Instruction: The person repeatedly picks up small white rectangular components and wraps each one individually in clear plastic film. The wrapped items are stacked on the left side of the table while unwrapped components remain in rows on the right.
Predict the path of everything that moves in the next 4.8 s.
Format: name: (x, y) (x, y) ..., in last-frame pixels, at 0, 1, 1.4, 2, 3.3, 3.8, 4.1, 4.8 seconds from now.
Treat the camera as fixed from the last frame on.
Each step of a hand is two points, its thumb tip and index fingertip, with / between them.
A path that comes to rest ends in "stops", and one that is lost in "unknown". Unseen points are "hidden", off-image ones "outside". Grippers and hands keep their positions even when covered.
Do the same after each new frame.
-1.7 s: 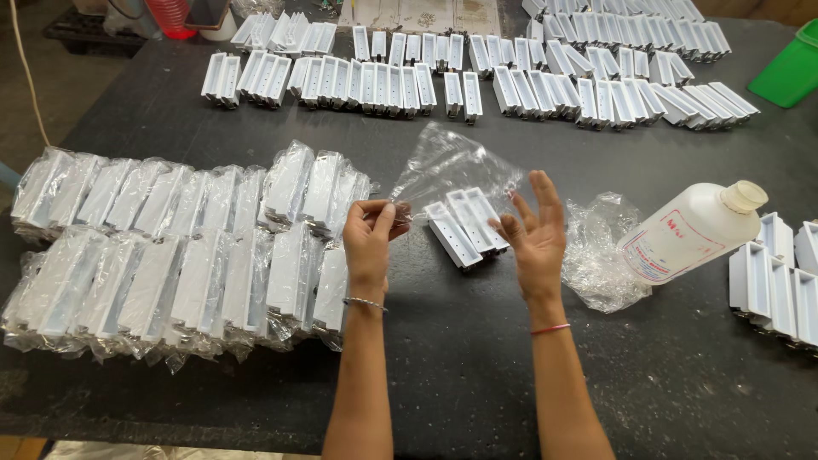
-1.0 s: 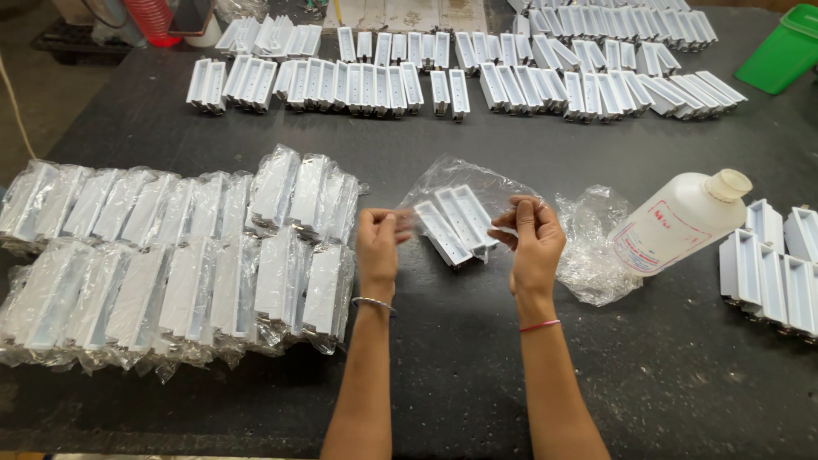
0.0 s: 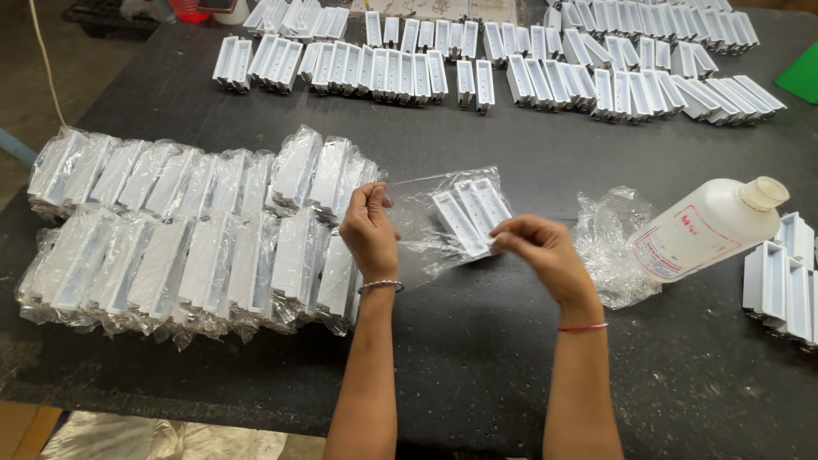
white rectangular component: (493, 208) (493, 208) (493, 208) (493, 208) (514, 226) (510, 208) (522, 208) (547, 207)
clear plastic bag: (441, 220) (447, 209) (464, 215) (442, 199) (469, 183) (533, 192) (528, 196) (570, 200)
left hand: (380, 187)/(386, 188) (383, 193)/(393, 193) (405, 192)/(404, 192) (469, 219)/(465, 207) (515, 236)/(538, 192) (567, 272)/(602, 237) (486, 195)/(488, 192) (540, 228)/(540, 216)
right hand: (498, 242)/(493, 236) (512, 235)/(502, 232) (517, 256)/(544, 191) (523, 239)/(530, 209) (565, 231)/(562, 235) (556, 239)/(543, 234) (546, 248)/(542, 231) (539, 244)/(553, 216)

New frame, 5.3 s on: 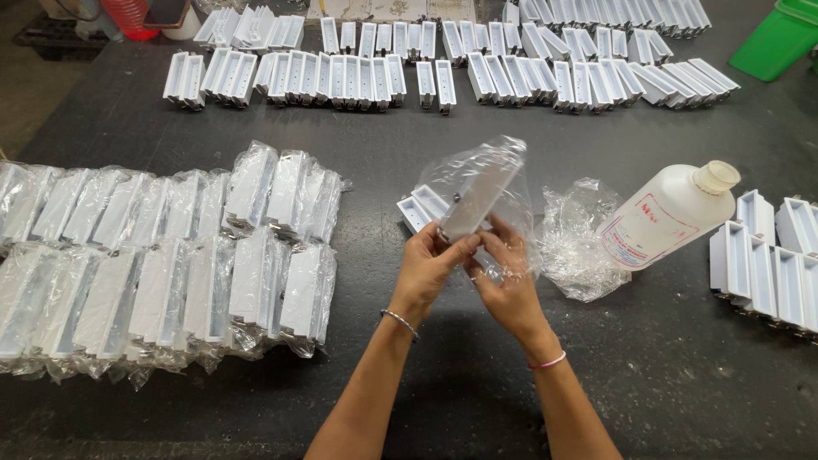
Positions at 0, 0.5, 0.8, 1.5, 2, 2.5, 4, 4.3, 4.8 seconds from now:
white rectangular component: (481, 195) (398, 189) (437, 207) (485, 236) (464, 268) (462, 269) (455, 272) (461, 271) (439, 272)
clear plastic bag: (483, 202) (425, 188) (461, 206) (497, 205) (462, 245) (461, 247) (463, 253) (466, 258) (443, 261)
left hand: (475, 242)/(469, 233) (426, 222)/(428, 200) (468, 247)/(465, 214) (468, 254)/(425, 183) (377, 201)/(382, 202) (452, 232)/(441, 228) (474, 244)/(474, 228) (481, 246)/(473, 225) (454, 236)/(451, 217)
right hand: (470, 265)/(469, 231) (455, 263)/(475, 229) (458, 260)/(474, 236) (510, 239)/(517, 223) (486, 248)/(481, 230) (489, 248)/(479, 230) (488, 257)/(492, 225) (499, 253)/(506, 236) (555, 234)/(562, 233)

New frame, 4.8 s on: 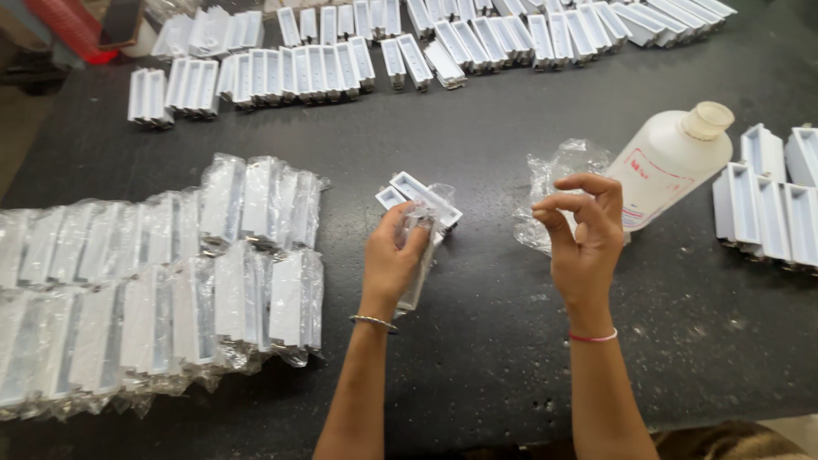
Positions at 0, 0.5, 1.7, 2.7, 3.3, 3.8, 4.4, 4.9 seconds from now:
white rectangular component: (417, 262) (422, 240) (447, 251) (462, 258) (460, 258) (463, 258) (465, 266) (456, 264)
clear plastic bag: (419, 249) (441, 230) (457, 245) (474, 258) (471, 256) (471, 255) (472, 263) (462, 261)
left hand: (427, 222)/(423, 202) (440, 239)/(428, 207) (462, 256)/(443, 218) (479, 269)/(484, 241) (482, 268)/(483, 241) (485, 265)/(468, 230) (487, 271)/(487, 246) (480, 265)/(471, 243)
right hand: (529, 207)/(536, 204) (479, 230)/(478, 224) (483, 237)/(467, 211) (497, 231)/(490, 233) (493, 258)/(487, 234) (491, 241)/(487, 229) (488, 240)/(488, 235) (484, 266)/(484, 244)

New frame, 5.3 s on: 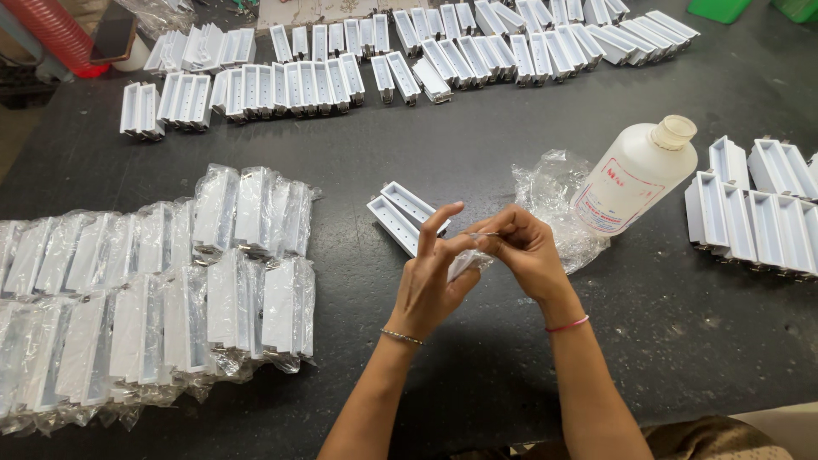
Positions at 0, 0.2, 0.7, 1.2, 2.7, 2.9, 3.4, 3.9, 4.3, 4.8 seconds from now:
white rectangular component: (464, 263) (458, 261) (442, 259) (467, 264) (175, 221) stops
clear plastic bag: (468, 261) (463, 259) (448, 253) (467, 255) (175, 221) stops
clear plastic bag: hidden hidden hidden hidden hidden hidden hidden (526, 144) (563, 143) (505, 196)
white plastic bottle with red label: (633, 178) (633, 178) (633, 178) (633, 178) (633, 178) (633, 178) (647, 180) (655, 183) (644, 179) (630, 178)
left hand: (478, 267)/(472, 237) (477, 263)/(470, 234) (459, 252)/(440, 232) (475, 247)/(453, 210) (408, 208)/(392, 175) (525, 221)/(523, 197) (526, 180)/(524, 186) (504, 189)/(511, 193) (543, 181)/(550, 188) (469, 206)/(467, 222)
right hand: (480, 240)/(487, 237) (476, 234)/(485, 234) (470, 257)/(465, 241) (486, 228)/(482, 218) (677, 200)/(679, 191) (636, 186)/(718, 186) (612, 192)/(687, 183) (614, 197)/(699, 190) (602, 197)/(685, 185) (590, 200)/(672, 178)

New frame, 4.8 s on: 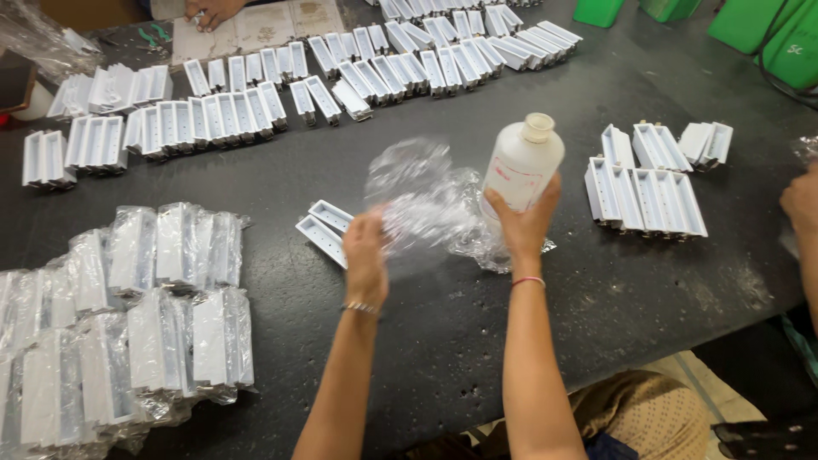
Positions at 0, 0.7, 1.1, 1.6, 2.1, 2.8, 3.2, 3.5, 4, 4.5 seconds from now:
white rectangular component: (321, 241) (321, 241) (321, 241) (321, 241) (321, 241) (321, 241) (321, 241) (321, 241) (321, 241) (329, 258)
clear plastic bag: (412, 198) (367, 233) (371, 262) (376, 264) (342, 255) (358, 274) (307, 239) (309, 234) (261, 224) (232, 230)
white plastic bottle with red label: (521, 169) (499, 170) stops
left hand: (380, 212)/(381, 227) (319, 232)/(308, 227) (329, 245)/(324, 242) (326, 249)/(325, 242) (275, 235)/(289, 234) (324, 242)/(332, 240) (263, 237)/(264, 229) (332, 244)/(288, 220) (289, 247)/(285, 243) (270, 246)/(258, 208)
right hand: (489, 192)/(549, 164) (366, 220)/(417, 159) (398, 210)/(400, 206) (412, 205)/(407, 205) (387, 221)/(385, 223) (388, 214)/(395, 212) (364, 247)/(365, 233) (365, 237)/(374, 230) (325, 272)/(326, 254) (322, 295)/(332, 278)

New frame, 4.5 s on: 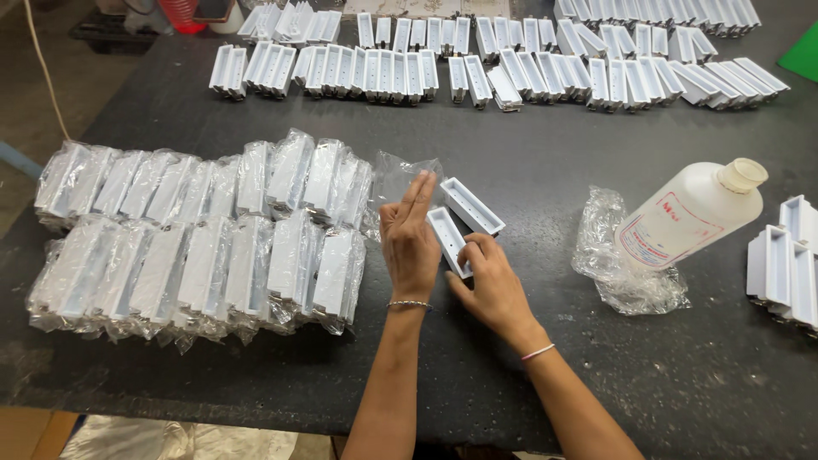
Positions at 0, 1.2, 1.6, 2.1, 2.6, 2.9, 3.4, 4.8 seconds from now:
white rectangular component: (451, 241) (512, 236) (499, 224) (482, 210) (489, 199) (493, 198) (475, 199) (517, 240)
clear plastic bag: (399, 189) (418, 218) (430, 209) (471, 208) (488, 196) (494, 198) (486, 196) (526, 213)
left hand: (424, 214)/(432, 176) (458, 230)/(472, 199) (476, 236)/(493, 203) (516, 262)/(541, 227) (449, 202)/(415, 184) (466, 215)/(489, 206) (489, 220)/(490, 207) (510, 244)/(491, 207)
right hand: (452, 278)/(467, 265) (541, 230)/(534, 236) (533, 228)/(515, 230) (523, 237)/(507, 236) (506, 246)/(507, 231) (507, 243)/(512, 235) (492, 252)/(489, 231) (548, 225)/(539, 211)

